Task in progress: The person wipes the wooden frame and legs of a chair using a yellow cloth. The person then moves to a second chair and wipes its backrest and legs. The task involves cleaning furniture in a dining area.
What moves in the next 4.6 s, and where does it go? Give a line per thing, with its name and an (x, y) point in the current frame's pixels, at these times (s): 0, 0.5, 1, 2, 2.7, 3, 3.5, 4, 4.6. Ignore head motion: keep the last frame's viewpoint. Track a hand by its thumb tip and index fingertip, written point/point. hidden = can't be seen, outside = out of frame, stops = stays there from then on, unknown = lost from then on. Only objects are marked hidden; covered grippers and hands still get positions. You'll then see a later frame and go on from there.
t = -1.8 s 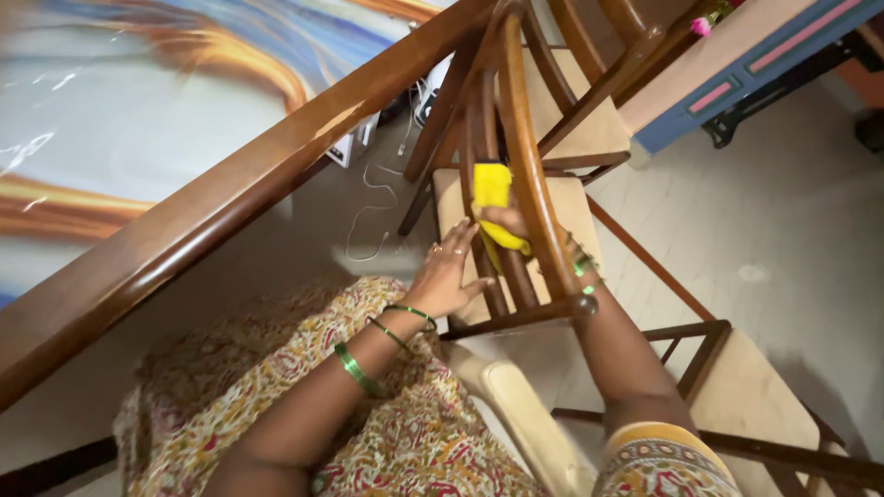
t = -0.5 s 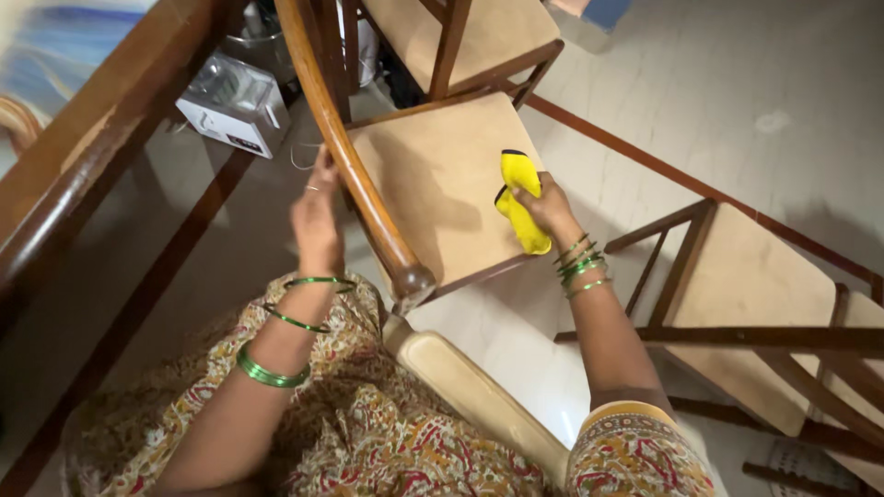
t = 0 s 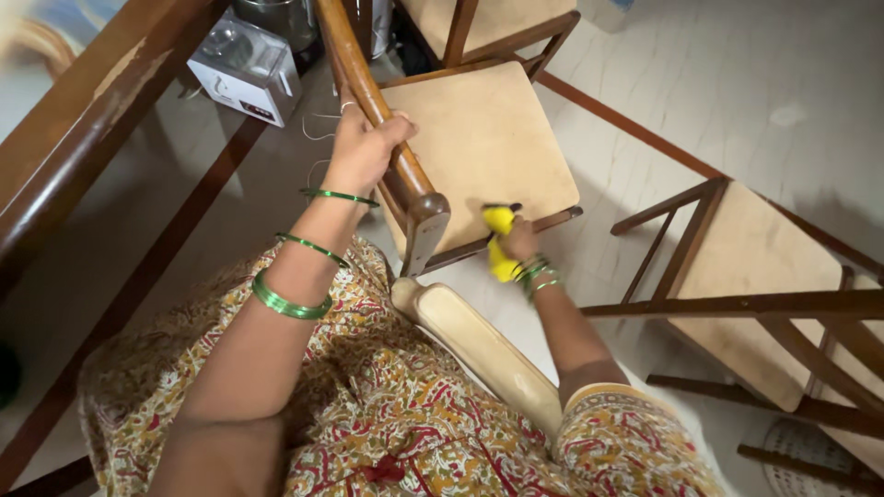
yellow cloth with dark backing: (503, 240) (494, 219) (509, 199) (331, 145) (389, 137) (372, 50) (372, 130) (368, 125) (374, 63)
left hand: (409, 126)/(376, 84) (414, 136)/(399, 131) (374, 205)/(394, 185) (304, 93)/(315, 123) (430, 119)/(420, 108) (406, 6)/outside (413, 117)/(418, 102) (425, 116)/(429, 96) (413, 45)/outside
right hand: (498, 234)/(514, 216) (496, 203)/(511, 192) (505, 233)/(506, 167) (423, 151)/(420, 95) (496, 130)/(482, 108) (477, 184)/(483, 120) (440, 184)/(420, 147) (417, 163)/(408, 72) (371, 44)/outside

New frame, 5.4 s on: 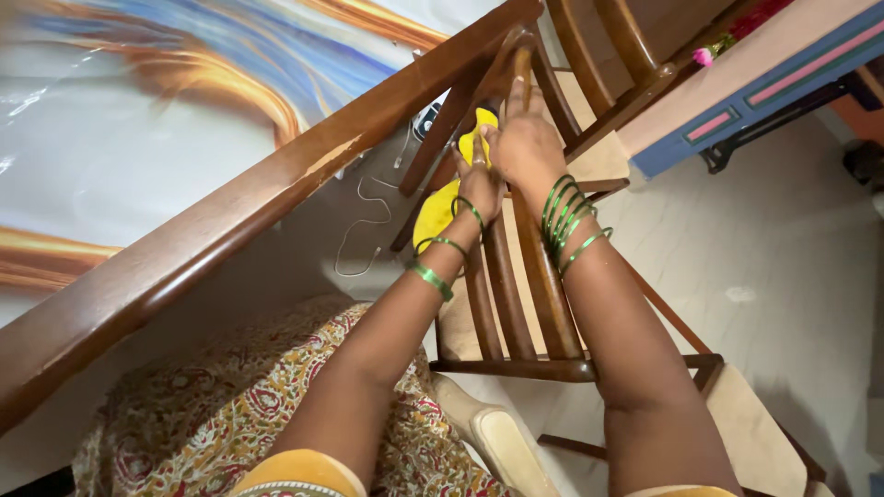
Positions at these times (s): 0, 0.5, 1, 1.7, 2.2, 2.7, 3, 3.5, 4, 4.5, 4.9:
yellow cloth with dark backing: (459, 179) (477, 300) (449, 176) (471, 252) (461, 166) (476, 214) (487, 309) (457, 205) (449, 307) (462, 178) (449, 180)
left hand: (501, 170)/(475, 135) (523, 313)/(519, 268) (502, 173)/(504, 130) (504, 270)/(502, 247) (497, 181)/(493, 157) (512, 227)/(508, 203) (529, 327)/(531, 296) (505, 202)/(504, 174) (488, 310)/(489, 296) (496, 156)/(471, 156) (485, 163)/(479, 168)
right hand: (486, 129)/(527, 77) (486, 101)/(529, 59) (487, 108)/(528, 71) (489, 126)/(525, 71) (493, 129)/(532, 76) (502, 125)/(537, 67) (503, 123)/(536, 66) (501, 125)/(533, 67) (502, 121)/(534, 61) (525, 127)/(567, 65) (513, 130)/(551, 65)

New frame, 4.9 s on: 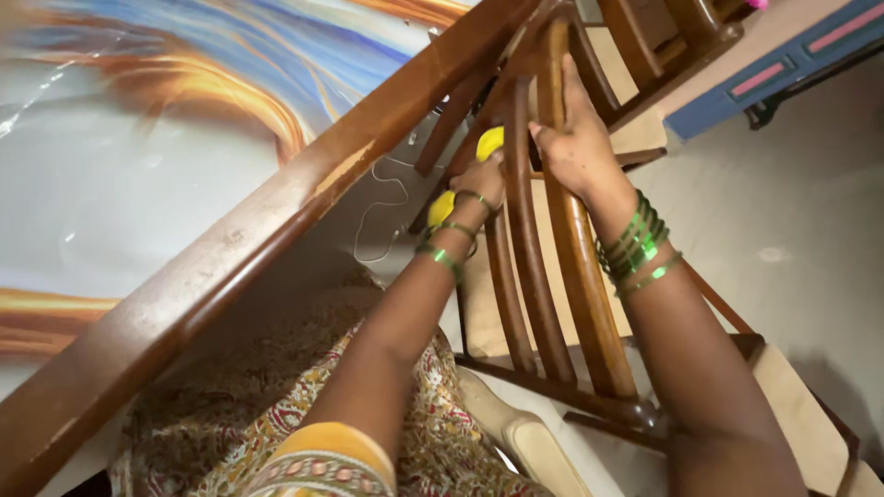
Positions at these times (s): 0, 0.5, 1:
yellow cloth with dark backing: (467, 177) (487, 306) (488, 147)
left hand: (504, 157)/(497, 161) (519, 317)/(517, 297) (518, 165)/(505, 156)
right hand: (533, 126)/(572, 51) (532, 131)/(564, 60) (541, 144)/(580, 65)

